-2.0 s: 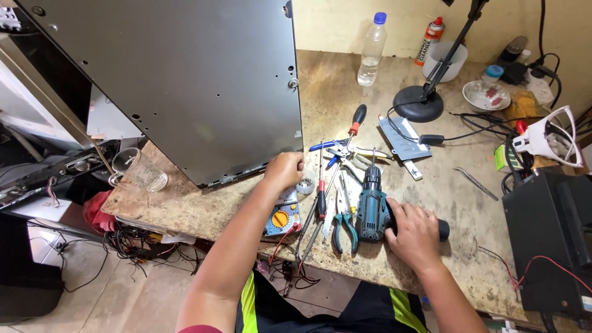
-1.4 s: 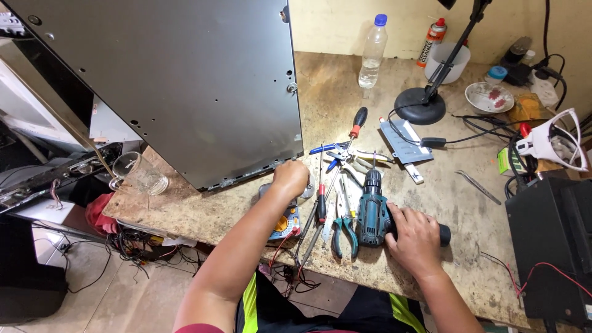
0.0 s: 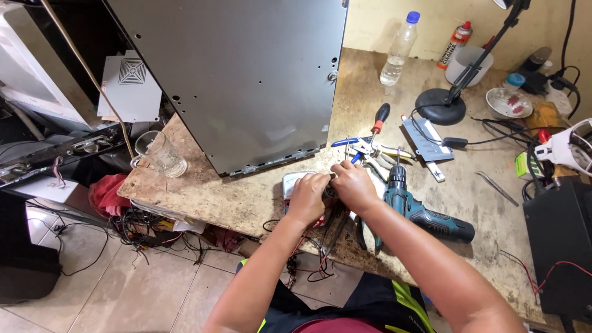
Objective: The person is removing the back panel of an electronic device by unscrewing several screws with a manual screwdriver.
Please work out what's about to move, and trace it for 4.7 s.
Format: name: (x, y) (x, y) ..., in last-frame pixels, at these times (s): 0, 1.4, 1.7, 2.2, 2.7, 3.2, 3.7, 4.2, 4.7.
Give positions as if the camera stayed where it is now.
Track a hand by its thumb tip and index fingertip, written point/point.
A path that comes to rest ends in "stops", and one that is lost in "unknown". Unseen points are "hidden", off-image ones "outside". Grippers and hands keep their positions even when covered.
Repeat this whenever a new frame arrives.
long screwdriver with red and black handle: (347, 187) (347, 187) (347, 183) (402, 184) (386, 227) (371, 232) (340, 244) (245, 203) (221, 191)
small metal screw: hidden (345, 180) (328, 169) (317, 157) (322, 161) (306, 174) (278, 188) (208, 133) (195, 116)
left hand: (329, 198)/(329, 183) (344, 183)/(344, 179) (335, 172)/(332, 172) (313, 160)/(314, 155) (316, 161)/(319, 158) (303, 172)/(306, 170) (273, 189)/(282, 183) (208, 141)/(209, 131) (193, 126)/(199, 116)
right hand: (335, 182)/(336, 184) (349, 183)/(349, 177) (338, 213)/(342, 198) (409, 202)/(408, 183) (396, 250)/(396, 233) (380, 254)/(381, 235) (344, 264)/(345, 247) (239, 229)/(237, 206) (211, 219)/(204, 198)

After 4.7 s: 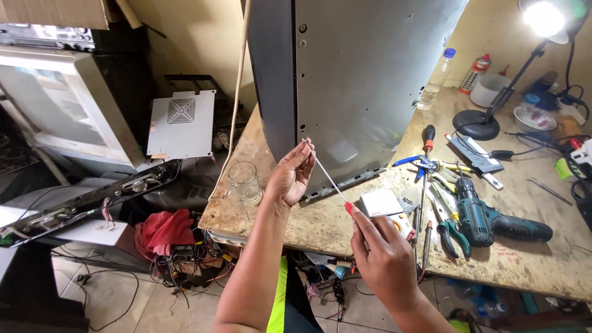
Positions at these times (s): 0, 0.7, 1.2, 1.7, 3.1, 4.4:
long screwdriver with red and black handle: (349, 206) (343, 202) (349, 199) (348, 199) (345, 202) (459, 282)
left hand: (307, 151)/(308, 142) (310, 148)/(310, 139) (308, 147)/(309, 140) (308, 145)/(307, 141) (317, 153)/(319, 157) (319, 174)/(297, 165)
right hand: (358, 230)/(355, 210) (348, 225)/(350, 202) (354, 215)/(358, 198) (349, 208)/(353, 214) (350, 213)/(348, 216) (461, 290)/(458, 286)

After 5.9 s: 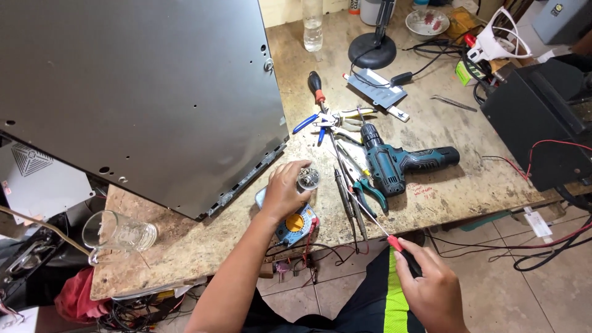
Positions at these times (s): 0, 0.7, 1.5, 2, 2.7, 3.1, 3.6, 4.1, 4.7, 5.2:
long screwdriver with red and black handle: (392, 240) (349, 209) (358, 223) (341, 246) (281, 280) (251, 282) (231, 267) (228, 264) (237, 260) (236, 262)
small metal screw: hidden hidden (311, 169) (280, 180) (226, 227) (206, 222) (191, 202) stops
left hand: (313, 192)/(311, 163) (312, 190)/(314, 166) (313, 179)/(310, 165) (276, 182)/(276, 178) (222, 229)/(228, 225) (202, 223)/(208, 219) (195, 210)/(195, 202) stops
right hand: (397, 257)/(398, 239) (356, 224)/(350, 208) (365, 241)/(362, 221) (347, 265)/(349, 244) (288, 297)/(288, 278) (257, 297)/(255, 279) (238, 282)/(235, 264) (237, 279)/(229, 262) (242, 270)/(242, 259) (238, 272)/(240, 269)

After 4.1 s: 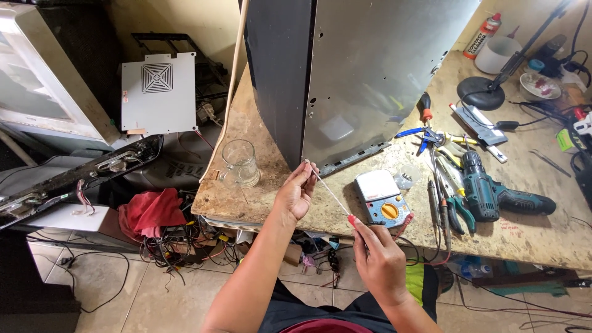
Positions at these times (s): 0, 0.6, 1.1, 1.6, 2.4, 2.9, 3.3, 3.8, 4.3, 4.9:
left hand: (310, 168)/(310, 162) (309, 167)/(308, 164) (310, 167)/(306, 164) (312, 170)/(314, 172) (321, 182)/(322, 180) (322, 184)/(319, 184) (323, 184)/(319, 186) (324, 180)/(321, 182) (325, 182)/(322, 181) (326, 180)/(317, 182)
right hand: (355, 235)/(356, 218) (356, 230)/(350, 223) (349, 231)/(347, 230) (349, 229)/(345, 232) (347, 226)/(347, 216) (349, 223)/(343, 222) (344, 231)/(346, 217) (348, 228)/(350, 218) (346, 231)/(344, 223) (352, 222)/(348, 225)

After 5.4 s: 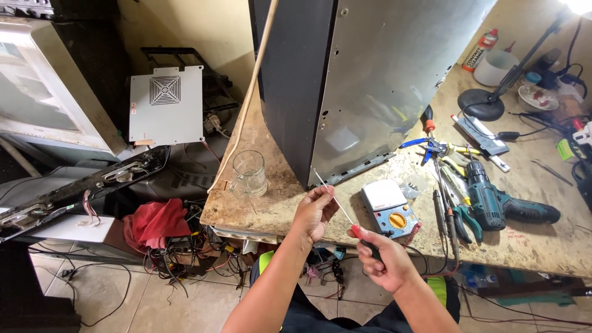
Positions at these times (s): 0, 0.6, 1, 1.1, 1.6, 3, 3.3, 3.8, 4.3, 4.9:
long screwdriver with red and black handle: (355, 229) (354, 231) (354, 232) (356, 228) (353, 229) (483, 219) (495, 218) (494, 219) (487, 216) (504, 220)
left hand: (331, 191)/(324, 192) (333, 190)/(323, 194) (323, 185)/(320, 189) (316, 179)/(312, 184) (313, 175)/(303, 177) (388, 191)/(378, 182) (429, 197)/(420, 172) (427, 202)/(428, 182) (425, 200)/(426, 177) (428, 185)/(427, 180)
right hand: (358, 234)/(351, 237) (358, 233)/(350, 233) (357, 233)/(357, 240) (358, 233)/(355, 236) (356, 231)/(350, 237) (483, 231)/(480, 217) (504, 234)/(502, 222) (500, 236)/(502, 228) (494, 232)/(494, 225) (513, 237)/(514, 232)

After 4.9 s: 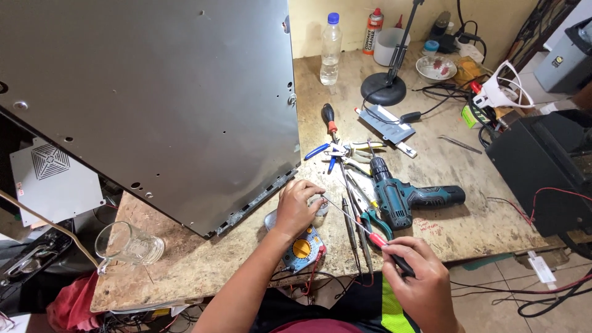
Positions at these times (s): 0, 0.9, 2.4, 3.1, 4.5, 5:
long screwdriver with red and black handle: (375, 239) (376, 241) (416, 209) (427, 87) (418, 70) (407, 71)
small metal screw: (321, 194) (320, 195) (349, 168) (301, 46) (299, 32) (298, 30)
left hand: (324, 200)/(324, 194) (323, 200)/(321, 193) (351, 165)/(346, 164) (297, 37)/(299, 45) (297, 32)/(291, 27) (297, 32)/(290, 27)
right hand: (385, 256)/(384, 250) (386, 259)/(385, 252) (429, 224)/(425, 216) (440, 109)/(447, 105) (435, 89)/(445, 77) (419, 92)/(427, 77)

